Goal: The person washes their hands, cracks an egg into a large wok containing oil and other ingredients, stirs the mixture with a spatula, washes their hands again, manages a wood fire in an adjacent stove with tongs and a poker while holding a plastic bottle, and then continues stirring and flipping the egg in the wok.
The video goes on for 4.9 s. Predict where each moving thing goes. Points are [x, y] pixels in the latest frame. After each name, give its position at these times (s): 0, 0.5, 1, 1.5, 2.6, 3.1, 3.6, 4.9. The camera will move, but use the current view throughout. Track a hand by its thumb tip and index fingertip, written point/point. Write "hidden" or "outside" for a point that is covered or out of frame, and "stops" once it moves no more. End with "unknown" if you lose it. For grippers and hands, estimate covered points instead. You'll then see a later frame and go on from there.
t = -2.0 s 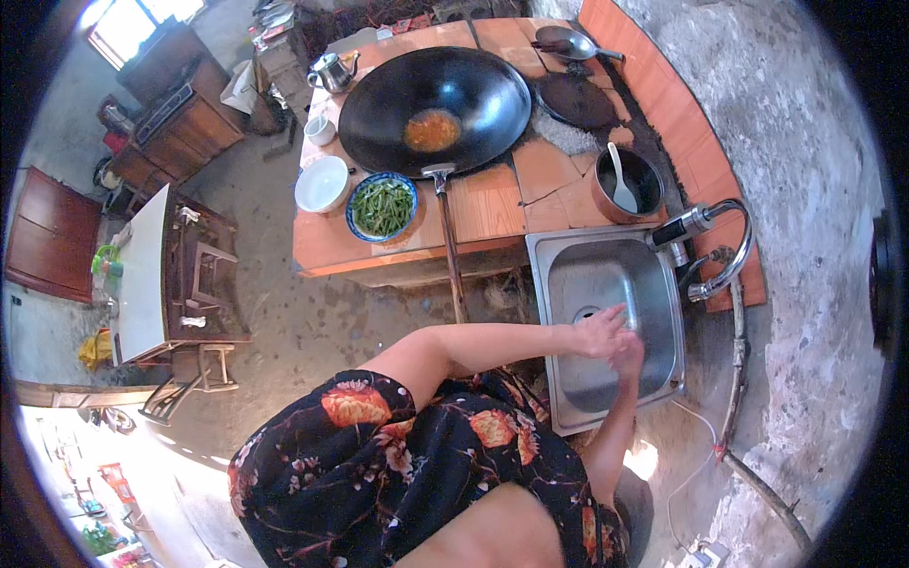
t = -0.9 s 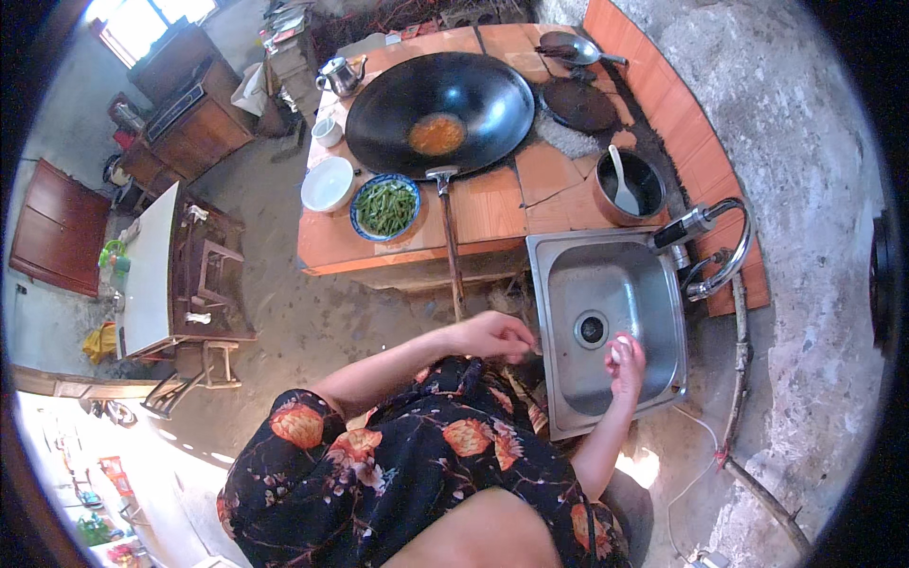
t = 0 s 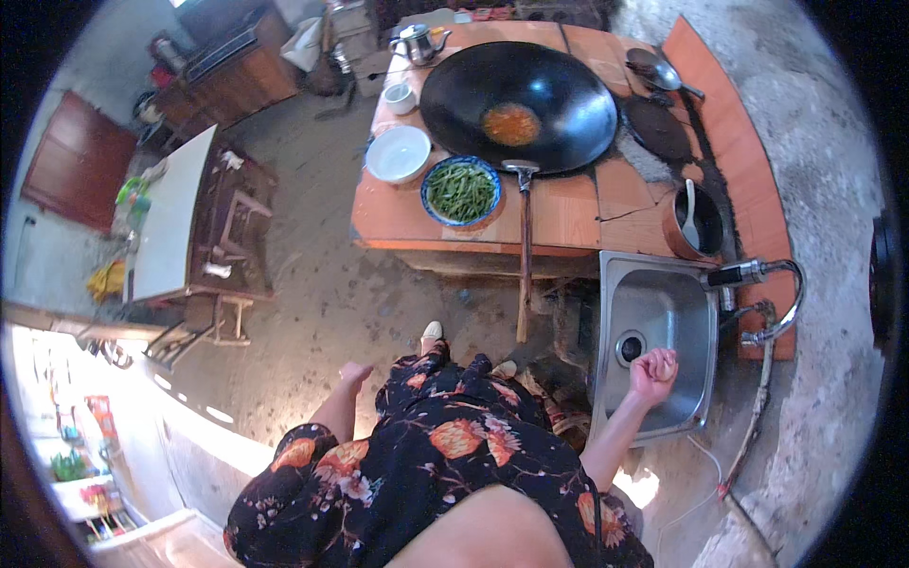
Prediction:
white egg (shell): [658, 368] [617, 337] [599, 327] [631, 342] [645, 334] [647, 341] [647, 341] [659, 336]
left hand: [370, 367]/[364, 373] [368, 333]/[365, 337] [356, 341]/[354, 346] [368, 338]/[365, 343] stops
right hand: [679, 362]/[676, 354] [628, 325]/[627, 320] [610, 317]/[607, 311] [643, 334]/[640, 326] [657, 331]/[653, 326] [661, 336]/[656, 329] [661, 333]/[657, 322] [678, 328]/[666, 321]

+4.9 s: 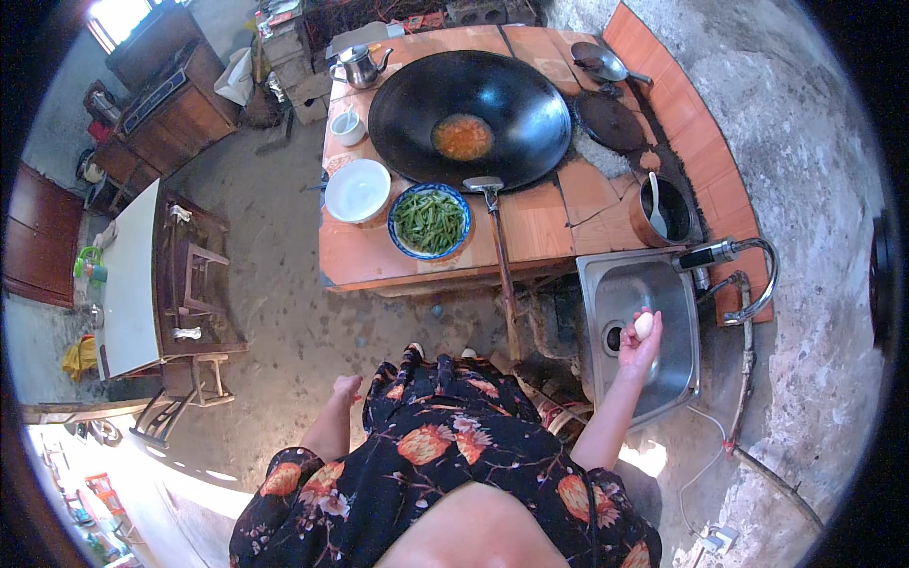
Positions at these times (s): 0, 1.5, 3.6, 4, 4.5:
white egg (shell): [643, 325] [518, 303] [335, 369] stops
metal spatula with long wooden handle: [501, 256] [501, 256] [510, 100] [511, 102] [517, 110]
left hand: [360, 376]/[357, 382] [400, 328]/[409, 334] [321, 360]/[326, 357] stops
right hand: [661, 314]/[648, 309] [507, 313]/[514, 285] [518, 102]/[517, 103] [523, 98]/[522, 100] [528, 91]/[530, 100]

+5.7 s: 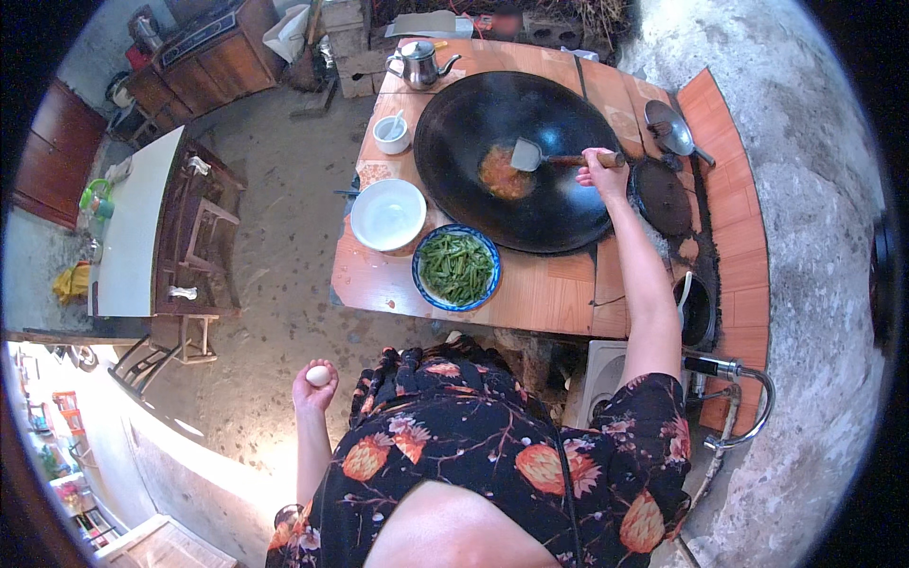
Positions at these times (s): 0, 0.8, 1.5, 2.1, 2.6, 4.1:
white egg (shell): [318, 375] [324, 372] [324, 367] [348, 359] [415, 366] [513, 357]
metal spatula with long wooden handle: [564, 160] [575, 181] [555, 225] [538, 318] [529, 314] [529, 314]
left hand: [309, 364]/[312, 361] [313, 360]/[318, 358] [316, 354]/[320, 353] [343, 342]/[350, 344] [413, 344]/[431, 353] [417, 381]/[408, 363]
right hand: [586, 150]/[583, 154] [600, 142]/[595, 169] [559, 269]/[556, 259] [541, 387]/[531, 371] [499, 377]/[502, 362] [530, 353]/[514, 342]

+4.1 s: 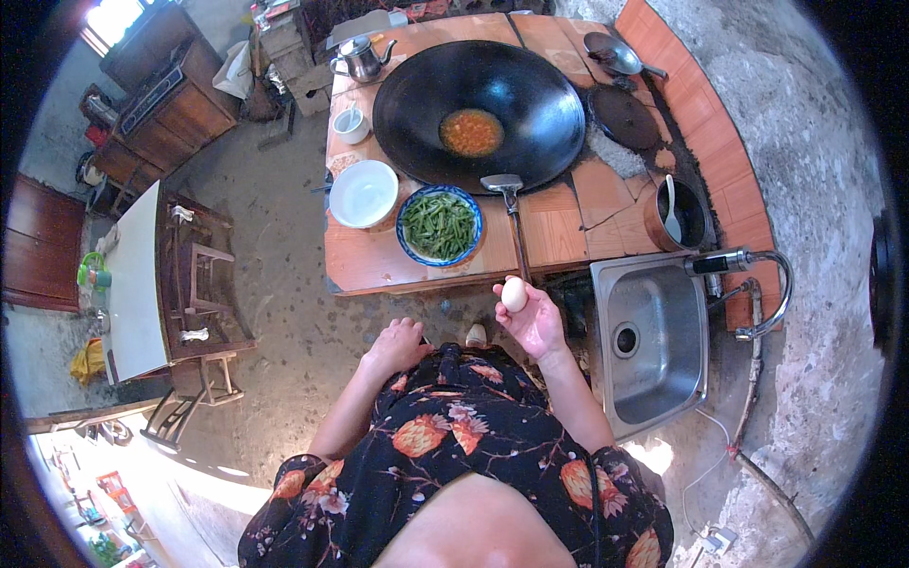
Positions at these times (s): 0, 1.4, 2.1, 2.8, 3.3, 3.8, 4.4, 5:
white egg (shell): [514, 294] [509, 293] [508, 295] [509, 295] [510, 296] [507, 295] [560, 228] [555, 210]
left hand: [430, 348]/[417, 333] [427, 352]/[415, 336] [427, 350]/[416, 334] [428, 349]/[416, 334] [429, 349]/[418, 333] [429, 348]/[417, 333] [410, 353]/[401, 337] [389, 339]/[384, 324]
right hand: [529, 285]/[511, 279] [524, 287]/[506, 284] [522, 289]/[507, 283] [523, 291]/[507, 285] [523, 292]/[507, 286] [521, 291]/[506, 284] [559, 236]/[569, 215] [556, 218]/[566, 197]

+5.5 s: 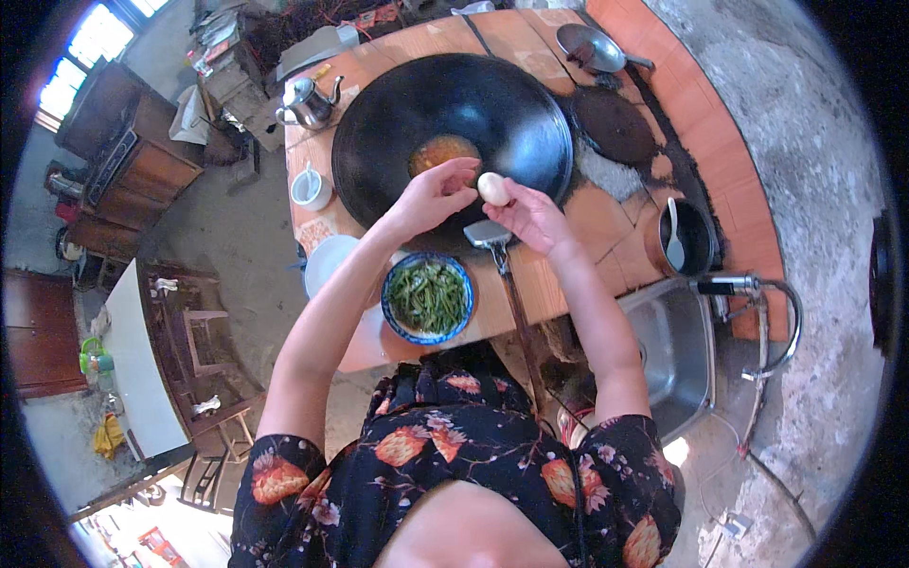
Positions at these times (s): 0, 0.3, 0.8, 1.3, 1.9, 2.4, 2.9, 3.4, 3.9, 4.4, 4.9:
white egg (shell): [493, 189] [468, 159] [457, 147] [451, 157] [450, 141] [450, 112] [448, 111] [428, 99] [428, 96] [411, 98] [413, 97]
metal spatula with long wooden handle: [517, 310] [517, 310] [517, 310] [517, 310] [517, 310] [517, 310] [517, 310] [523, 309] [517, 209] [477, 179] [465, 178]
left hand: [472, 195]/[478, 176] [463, 161]/[468, 150] [456, 147]/[457, 142] [450, 159]/[454, 153] [443, 147]/[455, 134] [454, 127]/[451, 110] [458, 126]/[449, 122] [442, 103]/[442, 101] [444, 99]/[439, 99] [428, 99]/[420, 100] [428, 98]/[420, 97]
right hand: [516, 182]/[495, 184] [480, 156]/[469, 157] [456, 147]/[454, 149] [451, 159]/[449, 159] [467, 153]/[460, 125] [467, 119]/[455, 88] [456, 129]/[453, 87] [538, 365]/[527, 358] [530, 252]/[530, 247] [478, 211]/[477, 205] [470, 211]/[468, 206]

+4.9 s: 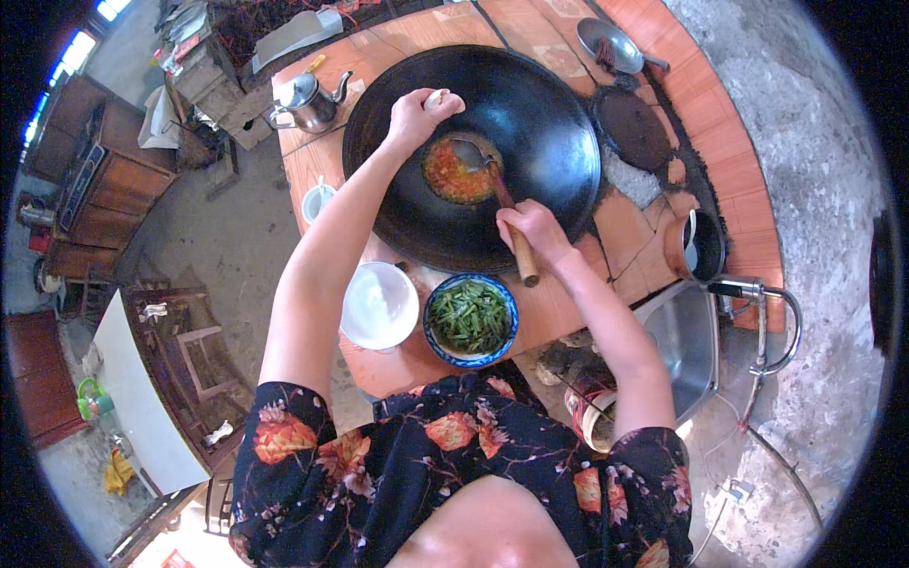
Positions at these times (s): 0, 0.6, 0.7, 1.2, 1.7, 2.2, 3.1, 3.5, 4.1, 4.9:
metal spatula with long wooden handle: [501, 193] [502, 174] [502, 185] [512, 174] [503, 186] [515, 180] [523, 169] [552, 179] [557, 189] [556, 164]
left hand: [456, 102]/[443, 99] [461, 103]/[445, 98] [459, 105]/[444, 100] [457, 109]/[443, 104] [458, 111]/[443, 105] [457, 110]/[443, 107] [468, 110]/[451, 103] [476, 107]/[456, 104] [475, 115]/[456, 111] [459, 117]/[441, 114]
right hand: [506, 227]/[505, 223] [507, 214]/[506, 206] [513, 215]/[512, 211] [517, 206]/[516, 203] [513, 216]/[514, 211] [524, 212]/[525, 208] [528, 206]/[527, 203] [554, 207]/[554, 202] [549, 160]/[560, 186] [561, 148]/[566, 164]

